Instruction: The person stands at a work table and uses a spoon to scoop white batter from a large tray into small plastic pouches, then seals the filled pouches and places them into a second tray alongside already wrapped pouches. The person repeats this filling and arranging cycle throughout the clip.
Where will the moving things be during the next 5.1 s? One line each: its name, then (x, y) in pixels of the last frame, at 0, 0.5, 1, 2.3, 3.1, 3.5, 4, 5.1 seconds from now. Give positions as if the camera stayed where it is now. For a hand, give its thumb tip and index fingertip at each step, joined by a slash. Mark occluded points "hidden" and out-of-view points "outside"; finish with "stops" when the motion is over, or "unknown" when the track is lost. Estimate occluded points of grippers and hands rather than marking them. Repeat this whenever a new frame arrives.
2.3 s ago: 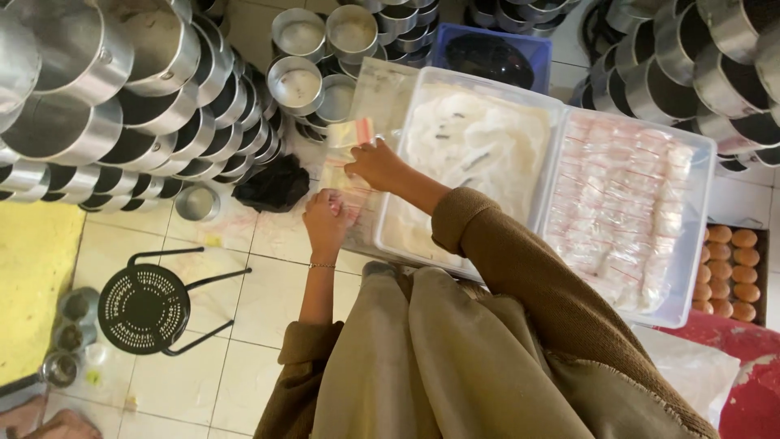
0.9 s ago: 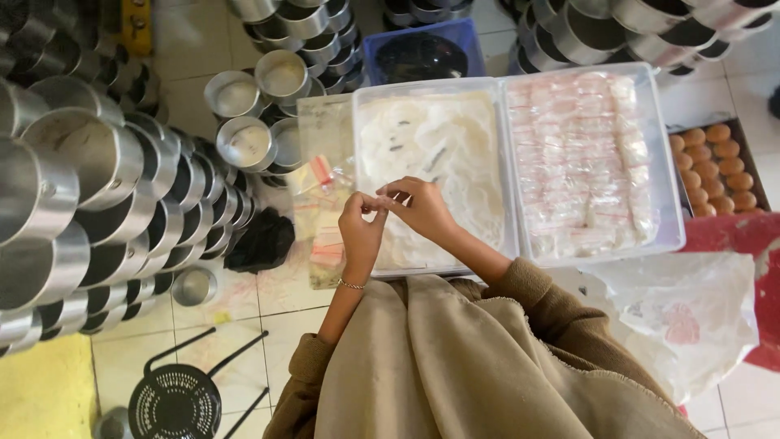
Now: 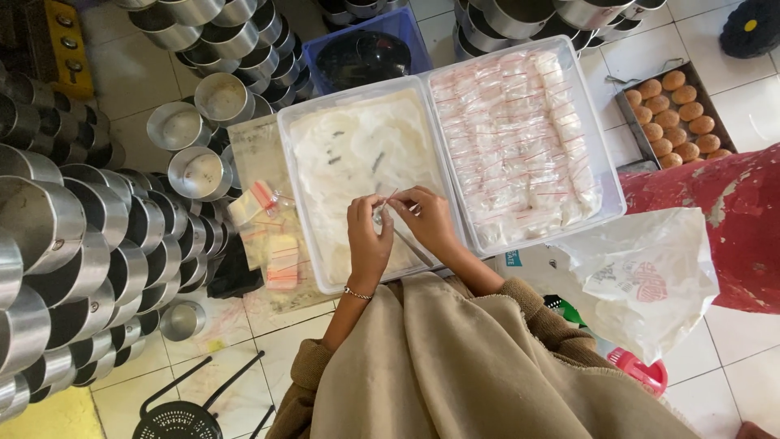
metal spoon: (407, 244) (407, 244) (407, 244) (387, 225) (383, 158) (381, 178) (387, 169) hidden
small clear zip pouch: (385, 207) (394, 215) (391, 221) (340, 223) (325, 224) (319, 215) (339, 199) (339, 190)
left hand: (387, 210)/(380, 198) (397, 210)/(393, 206) (388, 214)/(389, 215) (337, 213)/(333, 218) (322, 216)/(315, 224) (312, 209)/(304, 217) (332, 192)/(327, 196) (342, 184)/(339, 184)
right hand: (394, 203)/(393, 196) (398, 215)/(404, 210) (393, 218)/(396, 218) (411, 240)/(410, 229) (401, 148)/(393, 154) (411, 152)/(399, 165) (428, 136)/(414, 150) (348, 180)/(339, 170)

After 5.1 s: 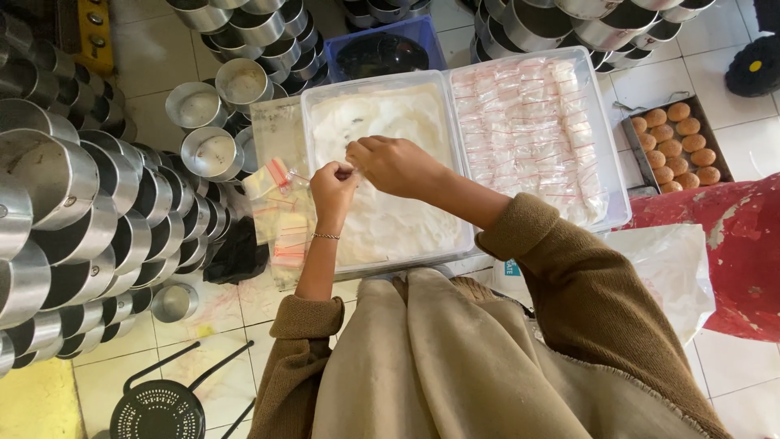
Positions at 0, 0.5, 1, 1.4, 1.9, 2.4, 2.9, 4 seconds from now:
metal spoon: hidden (388, 196) (407, 184) (408, 175) (387, 155) (359, 170) (382, 157) (407, 226)
small clear zip pouch: (352, 178) (349, 187) (348, 190) (350, 191) (356, 188) (354, 187) (346, 187) (378, 187)
left hand: (356, 173)/(353, 172) (341, 175)/(337, 176) (337, 175)/(333, 176) (341, 178)/(335, 179) (349, 182)/(345, 182) (347, 179)/(344, 182) (344, 176)/(341, 180) (377, 183)/(372, 176)
right hand: (365, 166)/(358, 155) (405, 176)/(398, 189) (440, 159)/(428, 172) (447, 146)/(434, 161) (410, 127)/(403, 145) (363, 164)/(365, 166) (394, 151)/(394, 155) (394, 179)/(395, 176)

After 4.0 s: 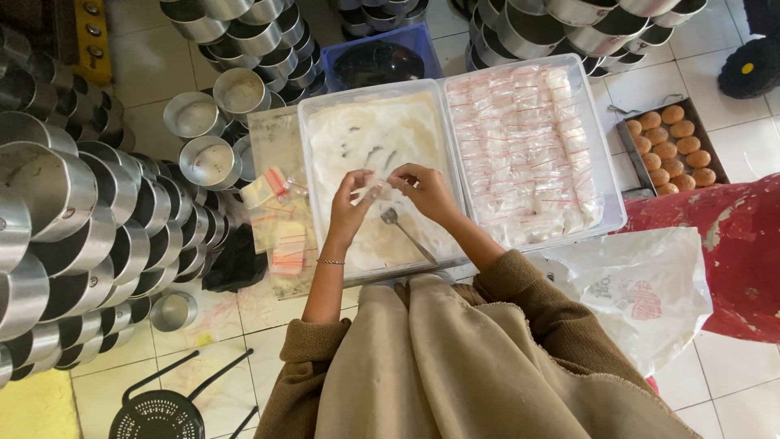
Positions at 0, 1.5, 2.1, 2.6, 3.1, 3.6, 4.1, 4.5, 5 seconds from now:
small clear zip pouch: (375, 189) (472, 195) (556, 215) (546, 215) (546, 213) (535, 221) hidden hidden hidden
left hand: (375, 185)/(370, 179) (462, 181)/(463, 184) (538, 219)/(541, 205) (528, 218)/(534, 225) (529, 209)/(537, 203) (478, 178)/(480, 173) (363, 200)/(364, 197) (285, 245)/(284, 240) (276, 274)/(266, 270)
right hand: (392, 180)/(392, 178) (471, 197)/(471, 195) (567, 213)/(570, 208) (554, 222)/(555, 215) (552, 221)/(557, 213) (556, 171)/(558, 172) (397, 198)/(391, 202) (315, 238)/(317, 240) (285, 237)/(267, 241)

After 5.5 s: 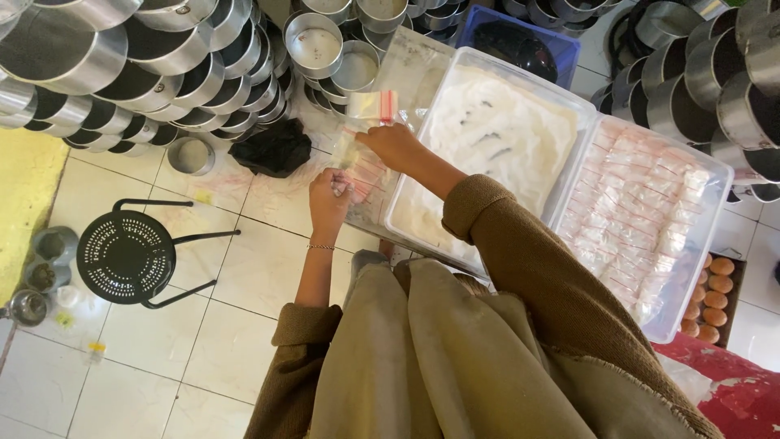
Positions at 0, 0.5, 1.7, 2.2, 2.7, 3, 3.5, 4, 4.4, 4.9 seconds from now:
metal spoon: (513, 235) (513, 235) (513, 235) (513, 235) (513, 235) (513, 235) (486, 219) (493, 203) (485, 196) (496, 202)
small clear zip pouch: (360, 177) (371, 167) (484, 206) (493, 208) (500, 199) (486, 205) (452, 189) (445, 191) (444, 190) (440, 187)
left hand: (352, 186)/(345, 176) (370, 177)/(361, 158) (481, 203)/(476, 194) (485, 210)/(479, 212) (493, 207)/(492, 193) (480, 208)/(477, 204) (449, 181)/(446, 178) (441, 177)/(435, 176) (442, 182)/(438, 177) (434, 176)/(432, 173)
right hand: (382, 150)/(361, 138) (391, 147)/(386, 137) (495, 207)/(498, 209) (490, 217)/(492, 221) (489, 213)/(496, 216) (493, 212)/(496, 212) (493, 253)/(490, 242) (508, 211)/(498, 205) (494, 199)/(478, 199) (528, 200)/(501, 206)

